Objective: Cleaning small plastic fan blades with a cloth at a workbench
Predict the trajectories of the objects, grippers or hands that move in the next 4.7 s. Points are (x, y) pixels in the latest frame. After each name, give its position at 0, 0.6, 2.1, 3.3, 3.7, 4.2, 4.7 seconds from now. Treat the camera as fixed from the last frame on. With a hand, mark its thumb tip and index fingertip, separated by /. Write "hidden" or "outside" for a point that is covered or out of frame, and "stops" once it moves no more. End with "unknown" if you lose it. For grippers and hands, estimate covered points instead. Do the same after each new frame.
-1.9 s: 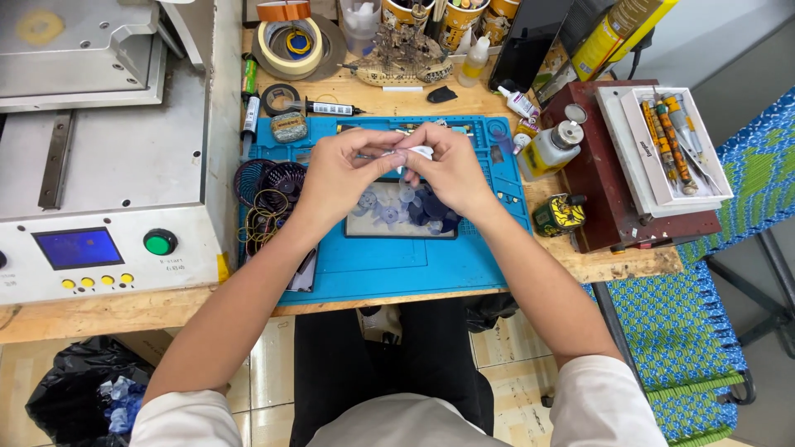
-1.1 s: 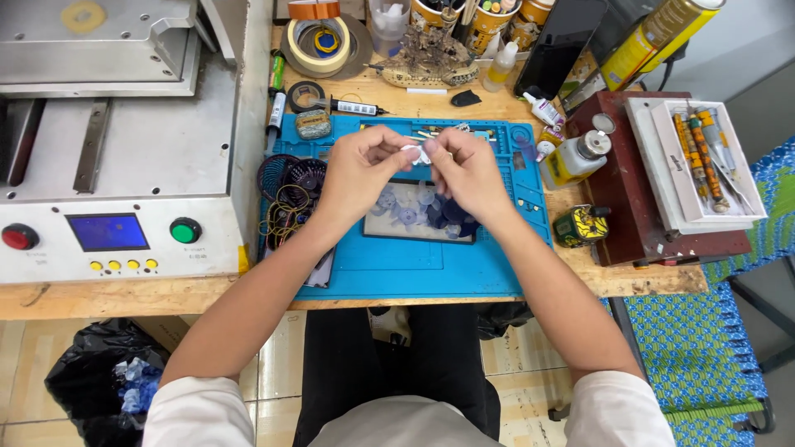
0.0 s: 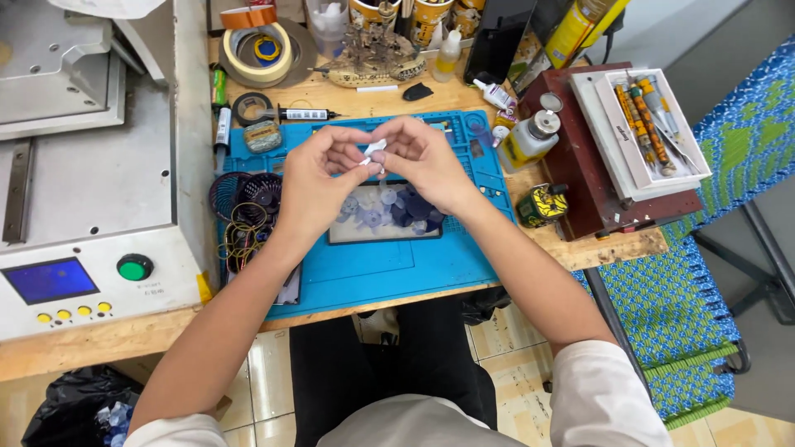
white cleaning cloth: (374, 151) (366, 179) (355, 150) (350, 142) (359, 150) (356, 145) (362, 157)
left hand: (379, 167)/(367, 134) (368, 165)/(364, 141) (349, 150)/(347, 145) (349, 150)/(344, 131) (364, 160)/(361, 138) (349, 158)/(352, 146) (347, 135)/(350, 159)
right hand: (375, 153)/(373, 133) (371, 150)/(363, 145) (498, 99)/(496, 76) (353, 154)/(352, 138) (366, 139)/(366, 155) (361, 145)/(363, 141) (364, 157)/(359, 148)

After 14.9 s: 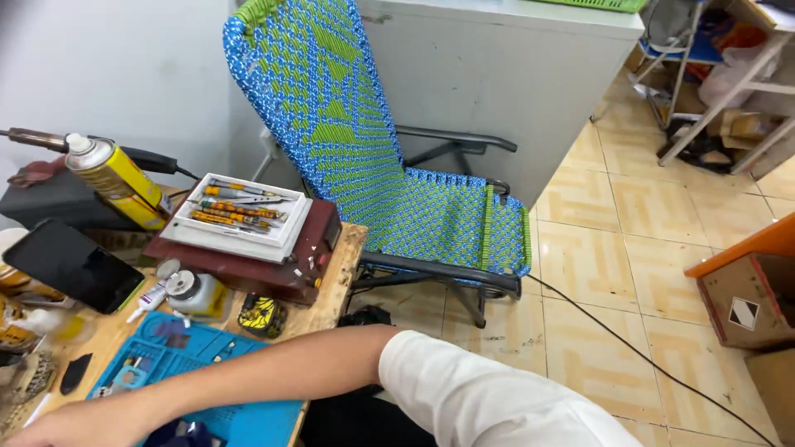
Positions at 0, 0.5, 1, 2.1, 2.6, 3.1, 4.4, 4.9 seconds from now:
white cleaning cloth: hidden hidden hidden (19, 441) (26, 434) (15, 445) outside outside

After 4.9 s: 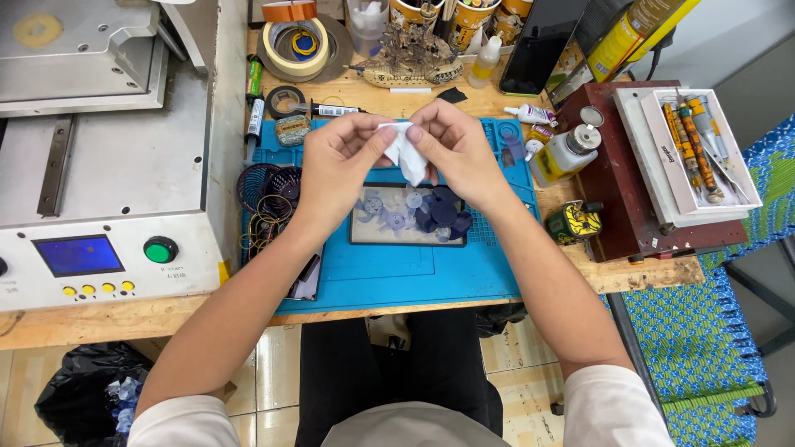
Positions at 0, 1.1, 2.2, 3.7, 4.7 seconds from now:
white cleaning cloth: (406, 150) (409, 138) (466, 99) (413, 114) (419, 127)
left hand: (394, 127)/(394, 120) (407, 142)/(403, 130) (407, 193)/(396, 175) (394, 137)/(398, 123) (393, 132)/(393, 124)
right hand: (410, 130)/(407, 131) (411, 138)/(418, 139) (469, 88)/(471, 89) (412, 125)/(404, 112) (414, 124)/(407, 114)

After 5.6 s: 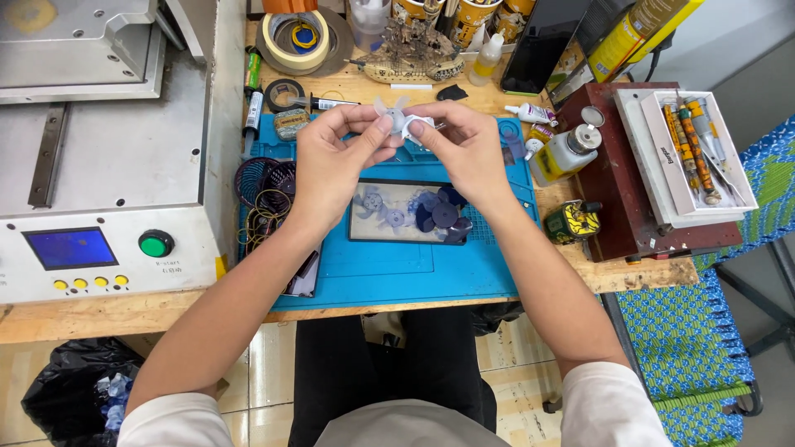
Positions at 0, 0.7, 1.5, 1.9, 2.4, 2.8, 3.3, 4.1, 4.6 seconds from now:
white cleaning cloth: (416, 125) (450, 90) (418, 120) (417, 132) (454, 96) (416, 123) (430, 110) (439, 112) (420, 125)
translucent plastic fan blade: (391, 117) (399, 125) (393, 120) (394, 120) (389, 121) (394, 129) (401, 131) (402, 128) (394, 127)
left hand: (389, 120)/(385, 116) (403, 135)/(395, 118) (397, 129)/(387, 118) (403, 137)/(390, 110) (397, 136)/(387, 88) (408, 145)/(398, 95) (400, 134)/(388, 116) (399, 135)/(385, 126) (399, 135)/(383, 124)
right hand: (408, 118)/(404, 108) (447, 91)/(441, 82) (432, 104)/(410, 97) (415, 117)/(410, 112) (460, 86)/(454, 105) (412, 121)/(408, 124) (434, 102)/(425, 116) (450, 102)/(423, 82) (413, 117)/(411, 113)

